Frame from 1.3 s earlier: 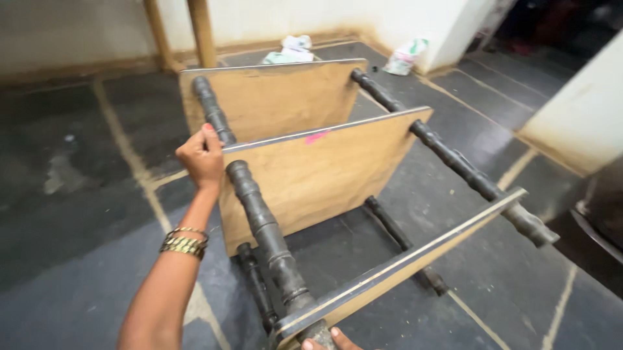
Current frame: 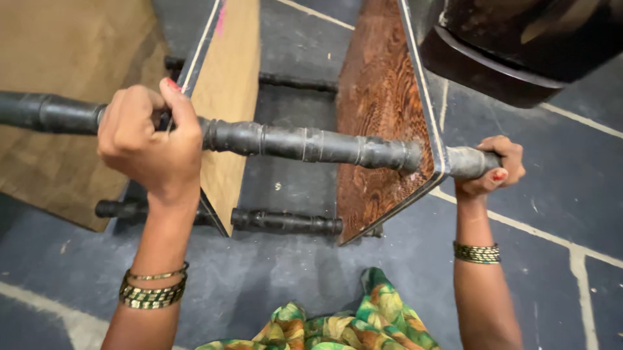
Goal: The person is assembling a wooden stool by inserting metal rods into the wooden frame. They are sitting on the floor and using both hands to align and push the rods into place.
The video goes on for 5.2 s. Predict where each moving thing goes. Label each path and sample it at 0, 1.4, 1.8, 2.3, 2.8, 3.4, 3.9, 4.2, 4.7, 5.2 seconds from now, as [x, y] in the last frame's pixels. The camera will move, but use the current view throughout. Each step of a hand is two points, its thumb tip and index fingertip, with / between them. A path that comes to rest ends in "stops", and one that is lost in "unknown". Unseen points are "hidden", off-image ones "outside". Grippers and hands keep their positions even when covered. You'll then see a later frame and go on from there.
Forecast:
three-tier wooden stool with black legs: [229, 117] [235, 137] [228, 158] [210, 183] [223, 156] [229, 143] [224, 139] [242, 121] [216, 100] [222, 78]
left hand: [161, 95]/[162, 123] [305, 249]/[308, 231] [301, 247]/[302, 229] [298, 247]/[298, 236] [297, 238]/[297, 233] [293, 238]/[296, 227] [301, 244]/[299, 221] [294, 247]/[302, 217] [221, 243]/[223, 239] [121, 157]/[112, 123]
right hand: [500, 172]/[485, 147] [462, 221]/[480, 230] [315, 245]/[314, 224] [315, 244]/[314, 234] [319, 246]/[315, 232] [367, 235]/[368, 220] [366, 234]/[370, 213] [377, 234]/[381, 215] [325, 248]/[324, 250] [127, 209]/[90, 185]

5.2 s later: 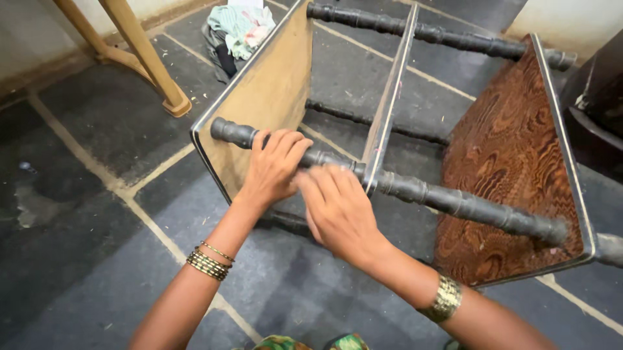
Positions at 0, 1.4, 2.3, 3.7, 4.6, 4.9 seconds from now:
three-tier wooden stool with black legs: [385, 126] [373, 131] [371, 140] [340, 145] [314, 144] [312, 152]
left hand: [299, 165]/[309, 140] [290, 163]/[288, 154] [313, 211]/[315, 203] [243, 176]/[243, 197] [236, 226]/[238, 218] [235, 227]/[238, 216]
right hand: [313, 203]/[305, 178] [309, 173]/[310, 161] [335, 199]/[336, 186] [301, 218]/[301, 208] [309, 226]/[308, 212] [310, 228]/[307, 213]

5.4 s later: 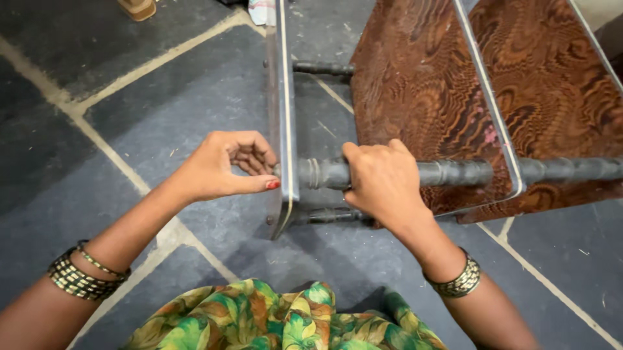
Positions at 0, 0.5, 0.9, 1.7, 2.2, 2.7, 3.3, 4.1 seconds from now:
three-tier wooden stool with black legs: [423, 107] [436, 54] outside hidden hidden hidden hidden hidden
left hand: [273, 183]/[270, 168] [296, 136]/[291, 118] [300, 135]/[286, 123] outside unknown
right hand: [352, 184]/[357, 169] [352, 187]/[357, 163] [361, 195]/[357, 192] outside unknown

